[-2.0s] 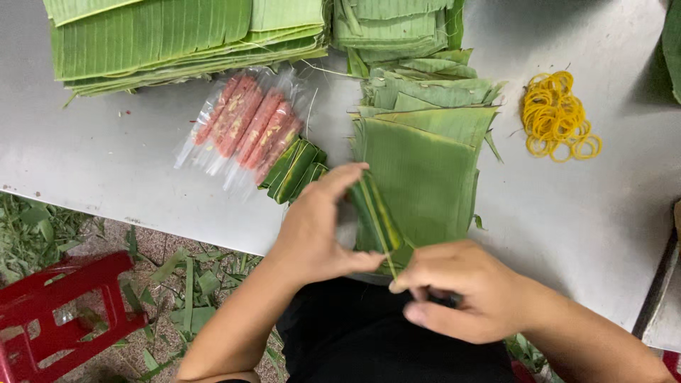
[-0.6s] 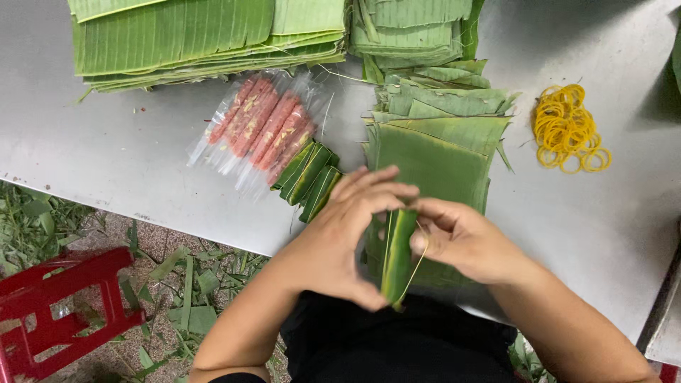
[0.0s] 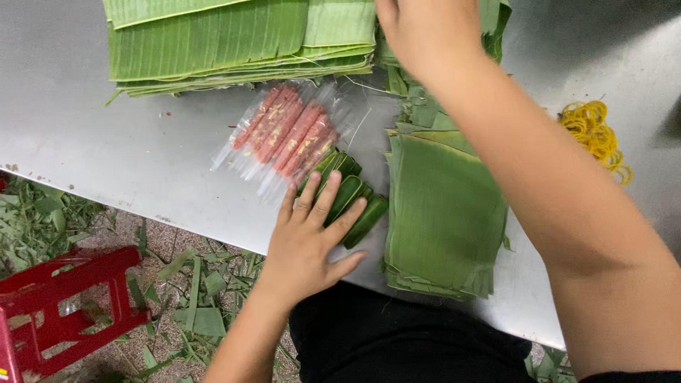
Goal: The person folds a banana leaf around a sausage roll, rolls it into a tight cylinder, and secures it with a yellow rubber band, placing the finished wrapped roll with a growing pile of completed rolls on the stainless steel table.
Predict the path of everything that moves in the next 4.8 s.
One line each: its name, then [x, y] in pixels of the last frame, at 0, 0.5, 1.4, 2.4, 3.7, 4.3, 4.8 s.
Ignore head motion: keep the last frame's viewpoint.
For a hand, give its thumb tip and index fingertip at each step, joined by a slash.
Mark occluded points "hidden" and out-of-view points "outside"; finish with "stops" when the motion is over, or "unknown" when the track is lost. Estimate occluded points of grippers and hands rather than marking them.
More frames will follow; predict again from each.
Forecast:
large banana leaf: hidden [306, 32] [525, 59] [527, 49] [452, 47] stops
torn banana leaf strip: hidden hidden hidden [81, 228] [450, 251] [439, 190] [438, 189]
plastic-wrapped pink sausage: hidden hidden hidden hidden hidden [273, 116] [298, 205]
left hand: [356, 254]/[360, 198] [333, 215]/[326, 159] [240, 133]/[233, 148] outside/[12, 195] [431, 267]/[407, 181] [303, 146]/[290, 148] [304, 226]/[321, 198]

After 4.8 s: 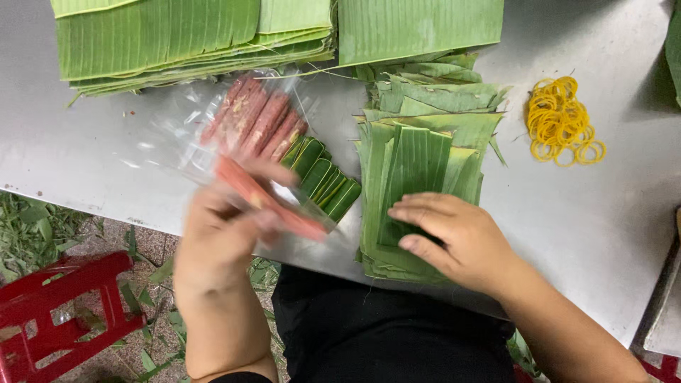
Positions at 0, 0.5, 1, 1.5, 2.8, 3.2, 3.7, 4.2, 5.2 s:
torn banana leaf strip: [417, 176] [414, 176] [414, 176] [414, 178] [406, 154] [403, 206] [407, 197] hidden hidden
plastic-wrapped pink sausage: [269, 199] [401, 224] [407, 227] [408, 213] hidden hidden hidden hidden hidden
banana leaf wrapper: [381, 189] [381, 189] [381, 189] [381, 189] [422, 201] [423, 178] [421, 178] [412, 182] [408, 162]
left hand: [277, 220]/[292, 190] [383, 224]/[390, 206] [371, 225]/[376, 219] [388, 246]/[389, 212] [389, 257]/[397, 232] [403, 263]/[407, 238] [407, 226]/[407, 210] [398, 219]/[402, 198] [405, 182]/[401, 136]
right hand: [403, 242]/[395, 213] [435, 228]/[415, 224] [444, 236]/[446, 247] [418, 249]/[422, 218] [425, 181]/[424, 151] [420, 253]/[416, 210] [425, 216]/[424, 202] [415, 223]/[417, 195] [432, 184]/[430, 147]

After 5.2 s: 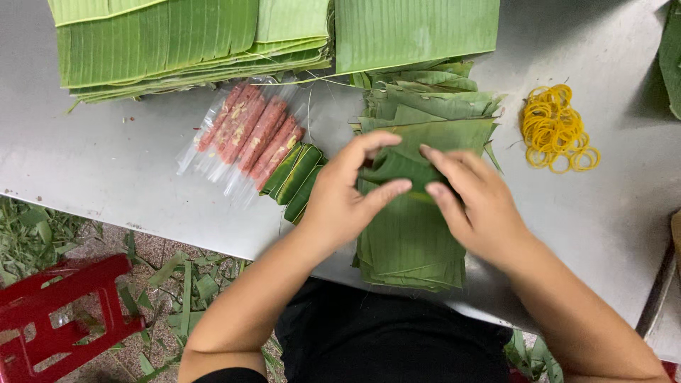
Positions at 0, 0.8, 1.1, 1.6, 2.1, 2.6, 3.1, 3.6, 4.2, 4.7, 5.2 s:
banana leaf wrapper: [404, 170] [417, 232] [426, 262] [422, 239] [433, 263] [423, 259] [422, 252] [403, 228] [379, 224] [321, 194] [389, 252]
yellow rubber band: hidden hidden hidden hidden hidden hidden [589, 120] [508, 167] [407, 226] [371, 247] [426, 260]
left hand: [402, 188]/[399, 142] [407, 283]/[409, 185] [414, 270]/[428, 218] [410, 264]/[422, 209] [418, 297]/[439, 216] [419, 302]/[418, 211] [418, 301]/[417, 204] [387, 283]/[413, 190] [388, 264]/[376, 186] [339, 230]/[345, 162] [411, 294]/[372, 207]
right hand: [430, 190]/[428, 152] [426, 275]/[424, 214] [422, 276]/[409, 237] [418, 274]/[413, 232] [447, 224]/[438, 221] [568, 131]/[568, 121] [600, 130]/[601, 130] [437, 222]/[434, 220] [444, 287]/[435, 280] [418, 320]/[419, 297] [419, 270]/[382, 235]

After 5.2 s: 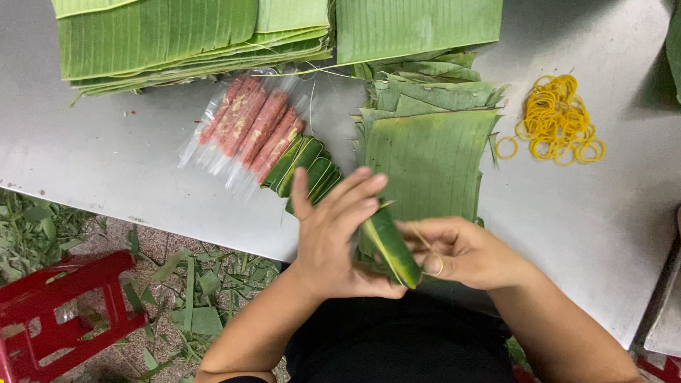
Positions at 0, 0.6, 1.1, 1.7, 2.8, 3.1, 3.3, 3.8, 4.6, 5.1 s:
large banana leaf: [418, 28] [418, 28] [425, 15] [424, 86] [394, 137] [457, 67] [400, 53] [489, 7] [481, 21] [481, 21]
banana leaf wrapper: [390, 245] [373, 272] [342, 188] hidden hidden [332, 199] stops
yellow rubber band: [428, 253] [386, 272] hidden hidden hidden hidden hidden hidden hidden hidden
torn banana leaf strip: hidden hidden hidden hidden hidden [186, 112] [155, 148] [268, 140] [400, 286] [448, 157]
left hand: [413, 288]/[374, 200] [365, 314]/[390, 218] [345, 236]/[352, 202] [343, 136]/[356, 108] [339, 134]/[357, 117] [224, 121]/[235, 134] [160, 132]/[174, 140] [312, 180]/[322, 158] [429, 259]/[439, 245] [247, 129]/[251, 118]
right hand: [421, 264]/[384, 230] [411, 227]/[403, 246] [387, 42]/outside [521, 159]/[522, 121] [467, 163]/[450, 183] [460, 107]/[443, 159] [413, 68]/[412, 117] outside/[467, 12] [412, 246]/[437, 229] [460, 214]/[457, 200]

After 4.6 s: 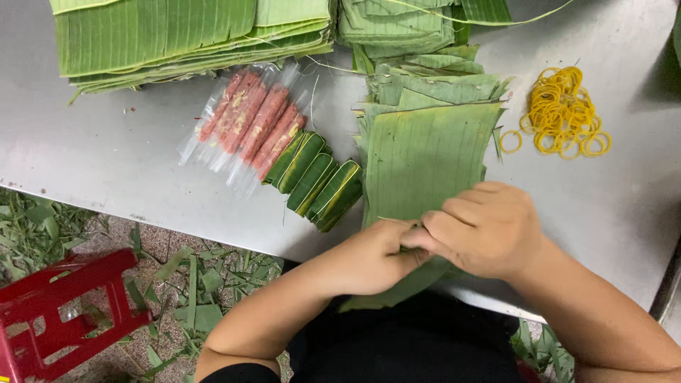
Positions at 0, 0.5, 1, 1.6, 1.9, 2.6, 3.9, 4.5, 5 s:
torn banana leaf strip: [404, 282] [453, 151] [425, 177] [422, 176] [425, 170] [425, 170] [427, 131] [419, 198] hidden
plastic-wrapped pink sausage: [220, 106] [220, 106] [236, 101] [268, 138] [388, 229] [425, 212] hidden hidden hidden
left hand: [433, 255]/[442, 241] [249, 125]/[253, 114] [226, 116]/[213, 97] [263, 146]/[258, 130] [392, 242]/[397, 213] [394, 219]/[386, 210] [406, 160]/[408, 146] [401, 226]/[408, 212] [407, 215]/[410, 198]
right hand: [415, 242]/[441, 225] [464, 210]/[461, 195] [411, 243]/[401, 212] [403, 243]/[401, 213] [426, 252]/[415, 202] [438, 220]/[455, 215] [435, 166]/[429, 141] [431, 239]/[428, 206] [426, 221]/[428, 194]

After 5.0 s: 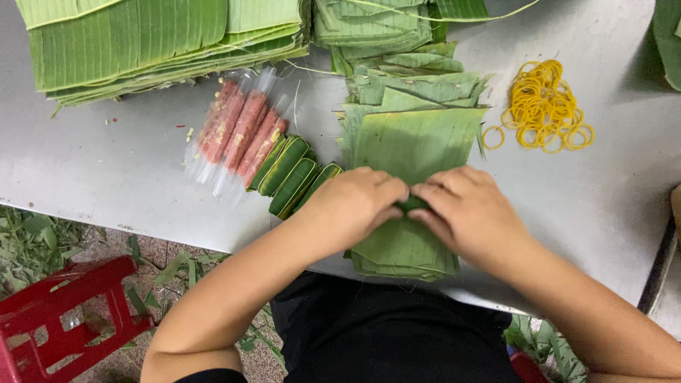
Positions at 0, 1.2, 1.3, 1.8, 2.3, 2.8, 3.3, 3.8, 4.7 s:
banana leaf wrapper: [411, 170] [403, 192] [403, 208] [410, 226] [412, 223] [421, 234] [430, 245] [432, 259] [383, 257]
yellow rubber band: [493, 137] [493, 137] [493, 137] [493, 137] [493, 137] [493, 137] [493, 137] [493, 137] [418, 223]
left hand: [397, 213]/[399, 196] [412, 211]/[410, 169] [405, 226]/[412, 191] [406, 257]/[398, 167] [412, 253]/[407, 184] [396, 259]/[436, 252] [408, 287]/[428, 203] [417, 287]/[427, 213] [373, 321]/[399, 203]
right hand: [416, 219]/[417, 192] [431, 197]/[420, 153] [429, 204]/[406, 167] [411, 269]/[415, 199] [420, 252]/[408, 201] [414, 264]/[414, 249] [447, 219]/[431, 201] [442, 221]/[432, 216] [429, 201]/[420, 211]

